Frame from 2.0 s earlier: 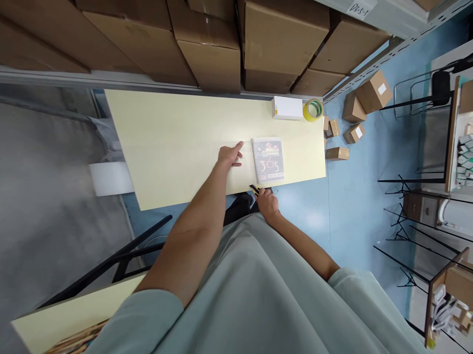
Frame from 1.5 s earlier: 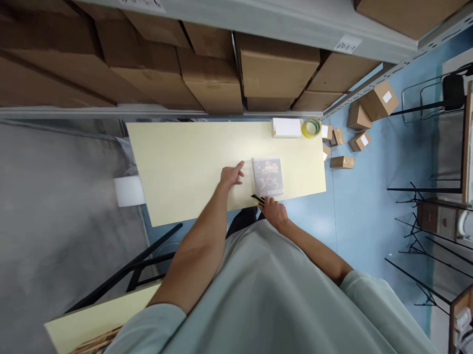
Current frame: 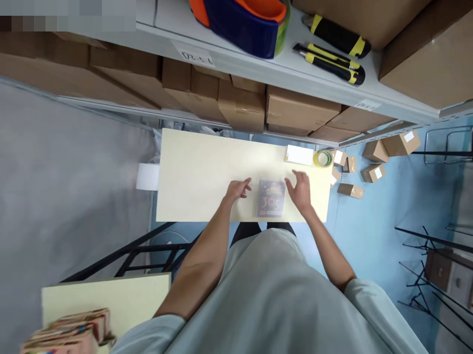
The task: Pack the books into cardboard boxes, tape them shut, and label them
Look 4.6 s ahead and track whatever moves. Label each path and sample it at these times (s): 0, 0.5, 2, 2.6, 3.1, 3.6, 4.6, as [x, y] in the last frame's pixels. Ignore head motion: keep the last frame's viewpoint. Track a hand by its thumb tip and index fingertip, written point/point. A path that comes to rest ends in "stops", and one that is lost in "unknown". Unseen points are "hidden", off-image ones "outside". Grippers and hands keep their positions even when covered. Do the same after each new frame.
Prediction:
book wrapped in white foam: [271, 198] [269, 196] [296, 203] [279, 205] [243, 216] [195, 224] [151, 237]
left hand: [252, 177]/[249, 186] [247, 187]/[249, 190] [276, 198]/[274, 199] [257, 202]/[256, 198] [208, 210]/[219, 205] [172, 228]/[192, 218] [126, 233]/[142, 209]
right hand: [287, 178]/[291, 171] [271, 203]/[282, 202] [302, 215]/[297, 201] [286, 208]/[281, 197] [253, 215]/[255, 206] [206, 223]/[220, 212] [164, 238]/[185, 229]

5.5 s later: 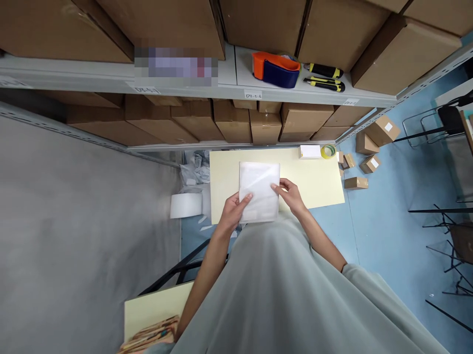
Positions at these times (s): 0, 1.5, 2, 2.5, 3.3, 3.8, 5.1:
book wrapped in white foam: [259, 192] [294, 173] [290, 180] [269, 187] [235, 180] [223, 167] [230, 168]
left hand: [253, 194]/[255, 192] [270, 172]/[266, 177] [272, 181]/[268, 182] [267, 184]/[265, 185] [225, 179]/[221, 176] [216, 165]/[212, 163] [230, 335]/[236, 326]
right hand: [272, 185]/[273, 182] [302, 165]/[293, 168] [298, 171]/[290, 174] [277, 182]/[275, 179] [239, 180]/[241, 175] [230, 171]/[236, 166] [245, 285]/[239, 281]

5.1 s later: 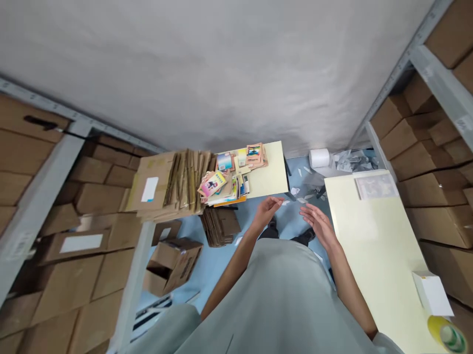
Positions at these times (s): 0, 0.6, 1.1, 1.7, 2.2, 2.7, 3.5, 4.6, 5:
stack of flattened cardboard boxes: [166, 184] [166, 184] [166, 184] [166, 184] [166, 184] [166, 184] [156, 190] [149, 194] [138, 195]
left hand: [282, 202]/[278, 205] [162, 217]/[166, 218] [140, 215]/[150, 217] [133, 212]/[142, 218] [142, 212]/[151, 217] [169, 213]/[176, 217] [166, 212]/[171, 217] [154, 209]/[161, 211] [150, 213]/[152, 213]
right hand: [312, 211]/[306, 205] [185, 214]/[195, 210] [126, 217]/[142, 214] [136, 215]/[151, 213] [168, 212]/[171, 213] [186, 206]/[187, 208] [189, 205]/[191, 209] [185, 200]/[194, 195] [180, 197]/[183, 197]

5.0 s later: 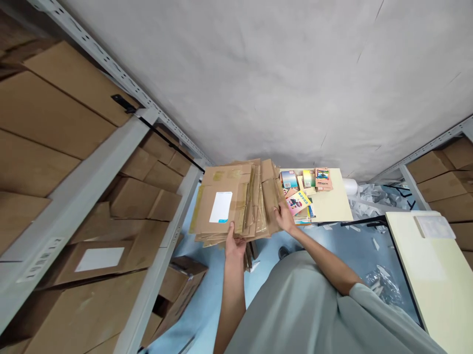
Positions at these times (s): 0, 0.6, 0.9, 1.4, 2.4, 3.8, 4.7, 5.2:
brown cardboard box with white label: [272, 197] [302, 202] [344, 194] [460, 270] outside outside outside outside
left hand: [235, 222]/[235, 223] [240, 225]/[241, 226] [269, 232]/[271, 234] [370, 245]/[366, 237] outside/[472, 258] outside outside outside
right hand: [276, 209]/[275, 209] [331, 219]/[331, 223] [394, 234]/[392, 235] outside outside outside outside outside

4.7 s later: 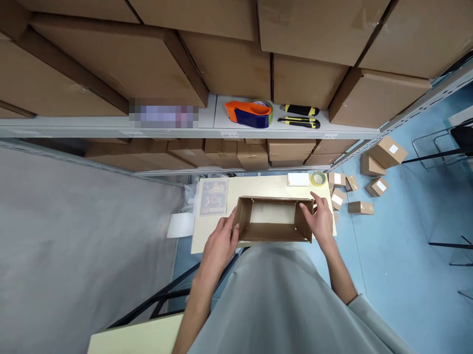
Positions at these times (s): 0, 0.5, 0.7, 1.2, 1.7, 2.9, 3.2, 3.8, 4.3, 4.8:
brown cardboard box with white label: [274, 219] [273, 215] [271, 217] [271, 215] [272, 213] [293, 216] [296, 216] [275, 215] stops
left hand: [236, 225]/[237, 207] [248, 230]/[246, 209] [259, 242]/[257, 218] [254, 219]/[245, 204] [255, 210]/[249, 202] [275, 215]/[271, 207] [278, 214]/[274, 205] [255, 211]/[251, 207] [254, 206]/[251, 207] [256, 206]/[251, 207]
right hand: [303, 202]/[308, 194] [300, 187]/[303, 190] [295, 192]/[299, 191] [296, 209]/[297, 204] [296, 205]/[300, 199] [315, 210]/[318, 204] [318, 210]/[321, 207] [298, 205]/[300, 200] stops

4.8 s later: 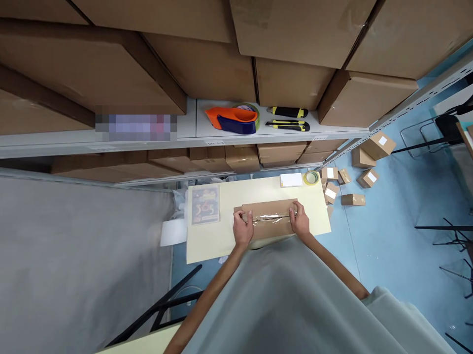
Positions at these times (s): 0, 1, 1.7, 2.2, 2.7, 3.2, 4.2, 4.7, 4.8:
orange and blue tape dispenser: [233, 119] [229, 118] [234, 130] [279, 216] [278, 217] [278, 217] [279, 220] [290, 234] [292, 240]
left hand: [250, 212]/[245, 213] [248, 213]/[244, 214] [248, 213]/[244, 214] [251, 211]/[246, 212] [254, 209]/[253, 207] [270, 204]/[268, 202] [275, 208]/[273, 209] [273, 249]/[281, 248] [272, 261]/[286, 259]
right hand: [291, 209]/[292, 203] [221, 122]/[238, 114] [230, 146]/[243, 144] [276, 218]/[277, 227] [272, 224]/[277, 225] [273, 224]/[277, 225] [274, 230]/[277, 229] [282, 243]/[287, 237] [283, 244]/[290, 241]

